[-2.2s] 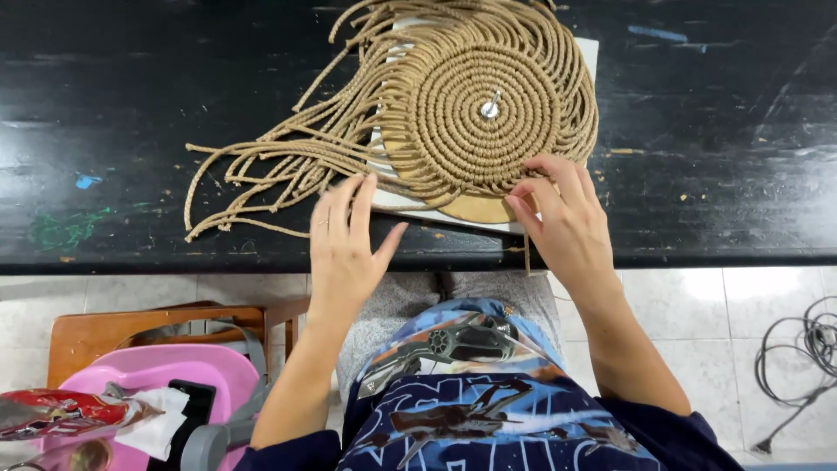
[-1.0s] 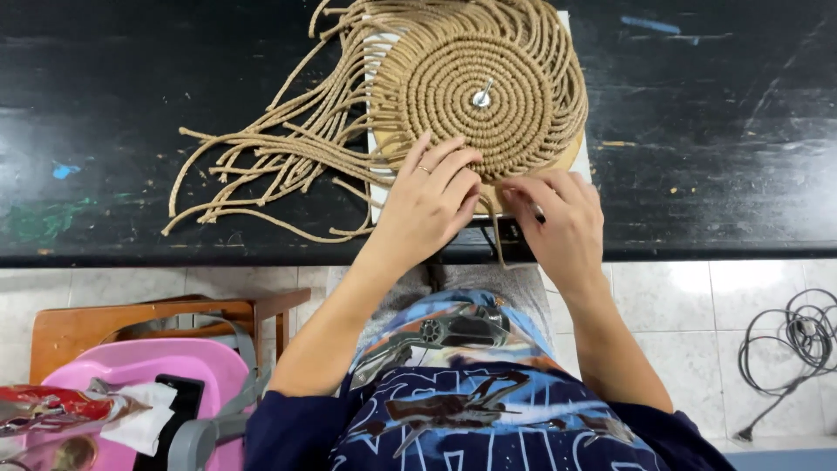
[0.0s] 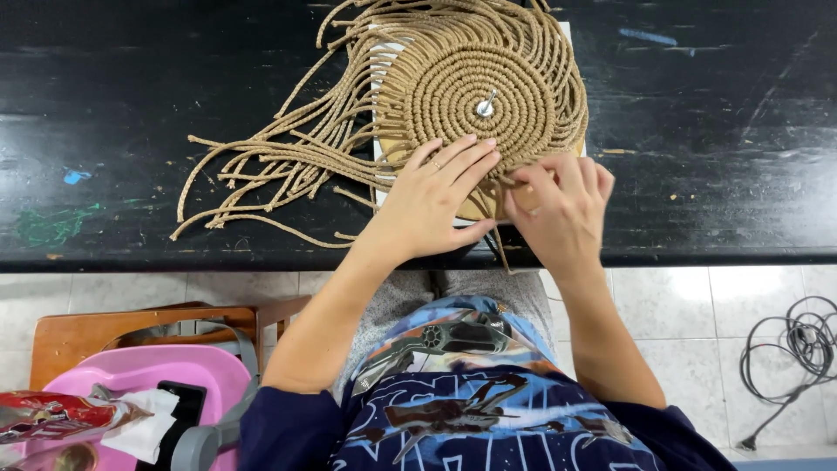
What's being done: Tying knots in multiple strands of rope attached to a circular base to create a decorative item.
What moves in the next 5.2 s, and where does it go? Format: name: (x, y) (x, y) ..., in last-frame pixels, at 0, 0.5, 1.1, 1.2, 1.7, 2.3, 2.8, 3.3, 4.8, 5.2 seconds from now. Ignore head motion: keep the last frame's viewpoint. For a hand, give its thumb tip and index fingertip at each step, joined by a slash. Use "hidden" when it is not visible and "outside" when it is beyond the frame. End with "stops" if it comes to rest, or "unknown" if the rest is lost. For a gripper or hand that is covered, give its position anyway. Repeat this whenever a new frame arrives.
left hand: (500, 225)/(500, 152) (506, 248)/(536, 155) (501, 259)/(533, 154) (503, 258)/(534, 155) (519, 251)/(540, 146) (521, 246)/(557, 146) (527, 244)/(560, 145) stops
right hand: (506, 181)/(519, 179) (560, 253)/(574, 256) (577, 239)/(580, 228) (538, 196)/(550, 184) (520, 187)/(539, 184) (602, 322)/(590, 317) (545, 183)/(553, 171) (547, 182)/(566, 191) (610, 235)/(623, 244) (598, 267)/(599, 258)

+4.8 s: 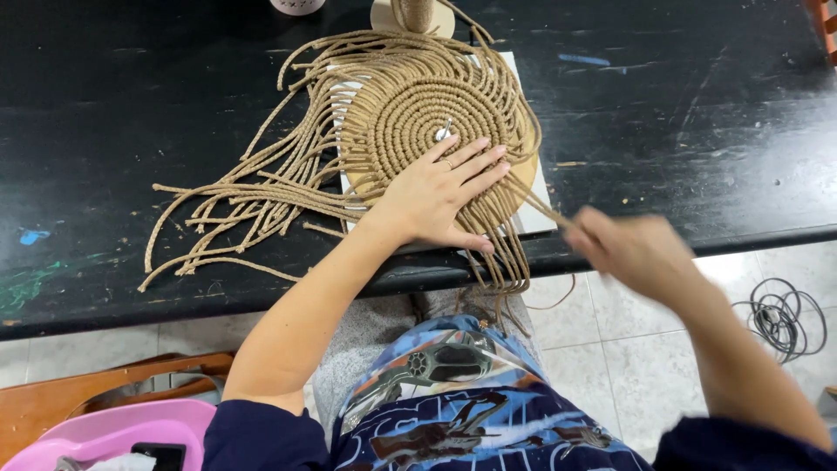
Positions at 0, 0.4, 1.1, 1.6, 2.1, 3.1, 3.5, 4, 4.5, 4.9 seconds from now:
left hand: (492, 255)/(510, 165) (491, 254)/(510, 166) (531, 216)/(515, 135) (533, 218)/(517, 134) (521, 240)/(517, 156) (365, 258)/(348, 249) (368, 262)/(350, 237) (416, 214)/(405, 194) (434, 220)/(421, 132) (441, 207)/(431, 132)
right hand: (571, 242)/(584, 249) (564, 273)/(564, 265) (521, 169)/(540, 159) (548, 295)/(549, 317) (594, 196)/(584, 190) (458, 212)/(446, 109) (448, 210)/(448, 110) (448, 187)/(450, 113) (450, 182)/(453, 114) (452, 177)/(452, 113)

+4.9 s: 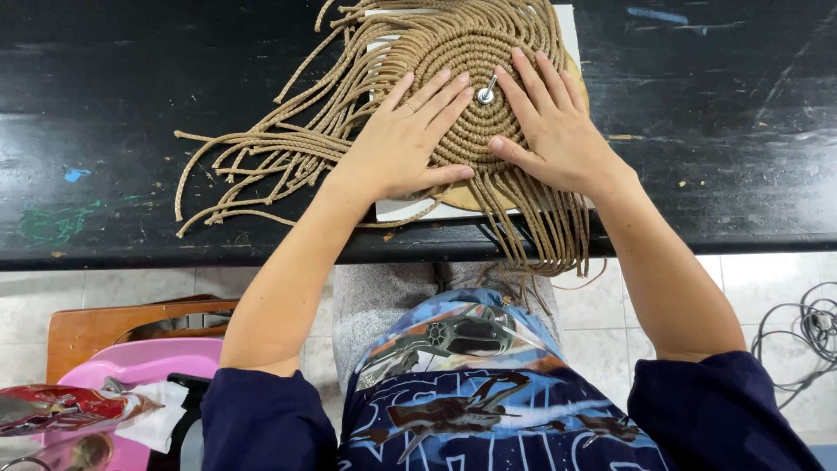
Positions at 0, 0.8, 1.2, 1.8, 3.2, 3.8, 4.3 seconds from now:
single tan rope strand: hidden hidden hidden hidden hidden (534, 275) (510, 229)
left hand: (475, 174)/(472, 89) (420, 292)/(425, 280) (444, 266)/(446, 248) (446, 283)/(451, 268) (462, 289)/(466, 275) (414, 298)/(423, 318) (286, 259)/(309, 284)
right hand: (490, 141)/(497, 69) (560, 252)/(562, 244) (536, 183)/(577, 103) (488, 204)/(490, 191) outside (733, 243)/(750, 234) (756, 207)/(759, 187)

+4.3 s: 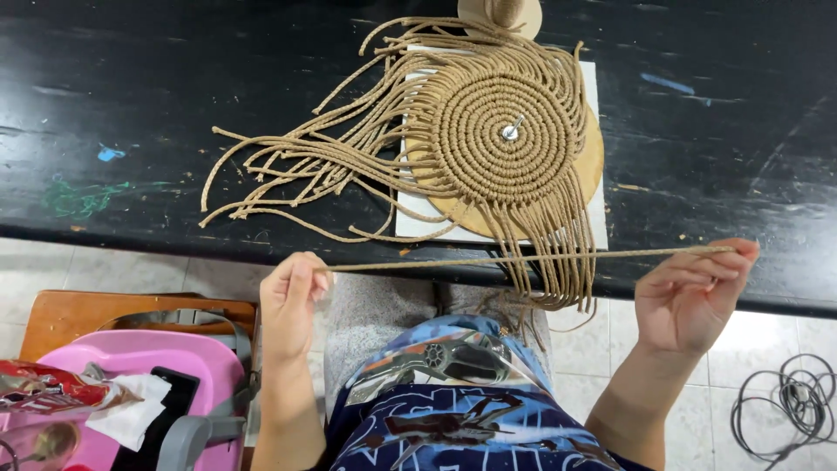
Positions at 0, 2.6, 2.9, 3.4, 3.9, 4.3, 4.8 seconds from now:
single tan rope strand: (523, 259) (455, 140) (431, 101) (473, 111) (476, 119) stops
green measuring tape: hidden hidden (568, 27) (563, 59) (539, 69) (543, 58) (536, 52)
left hand: (307, 262)/(324, 289) (454, 79)/(463, 65) (445, 33)/(465, 53) outside/(542, 16) (522, 26)/(523, 56) (511, 13)/(524, 12) (518, 35)/(531, 18)

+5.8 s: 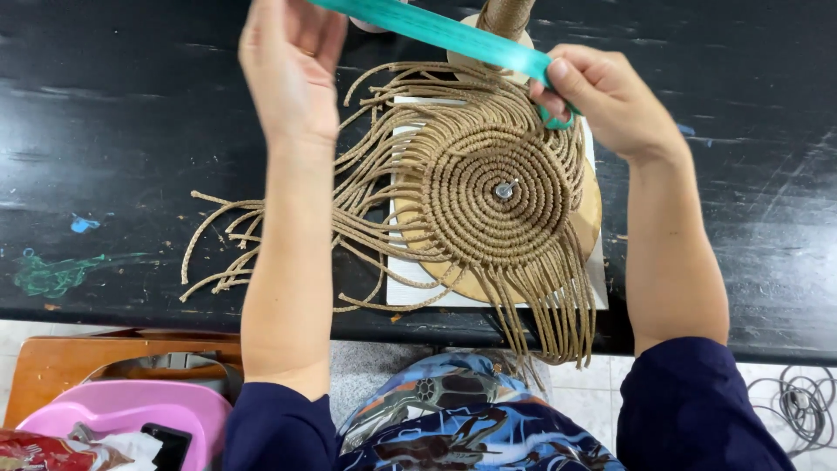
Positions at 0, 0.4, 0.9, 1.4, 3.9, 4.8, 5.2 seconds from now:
single tan rope strand: hidden hidden hidden (357, 106) (367, 98) (381, 149) (624, 223)
green measuring tape: (458, 39) (423, 37) (379, 54) (393, 85) (629, 18) hidden hidden
left hand: outside outside (108, 9)/outside (526, 94)/(516, 79) (488, 79)/(488, 80) (555, 122)/(555, 130) (381, 281)/(386, 293)
right hand: (549, 65)/(536, 99) (568, 67)/(561, 97) (569, 86)/(561, 83) (521, 105)/(520, 96) outside/(770, 7) (556, 113)/(544, 101) (826, 185)/(820, 194)

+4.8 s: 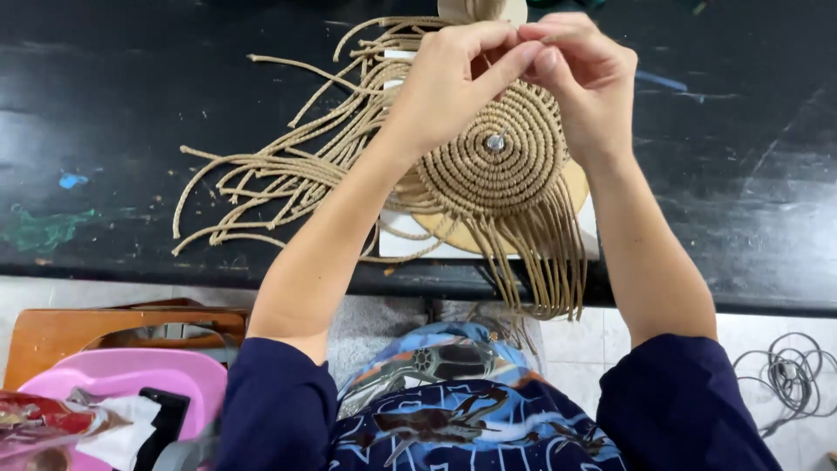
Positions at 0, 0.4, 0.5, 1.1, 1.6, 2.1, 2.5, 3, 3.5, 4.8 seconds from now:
single tan rope strand: (366, 92) (612, 177) (610, 222) (512, 276) (508, 275) (441, 300) (401, 367) (427, 362) (448, 328) (439, 309)
left hand: (537, 53)/(539, 66) (368, 222)/(374, 240) (350, 265)/(353, 283) (501, 260)/(481, 203) (514, 260)/(528, 242) (327, 284)/(343, 283) (379, 341)/(402, 359) (373, 360)/(384, 367) (330, 332)/(348, 339) (463, 269)/(463, 297)
right hand: (539, 50)/(528, 41) (807, 125)/(801, 134) (813, 174)/(797, 182) (517, 258)/(524, 251) (509, 256)/(517, 250) (517, 305)/(504, 296) (448, 383)/(431, 305) (436, 369)/(430, 370) (525, 319)/(522, 313) (492, 259)/(507, 260)

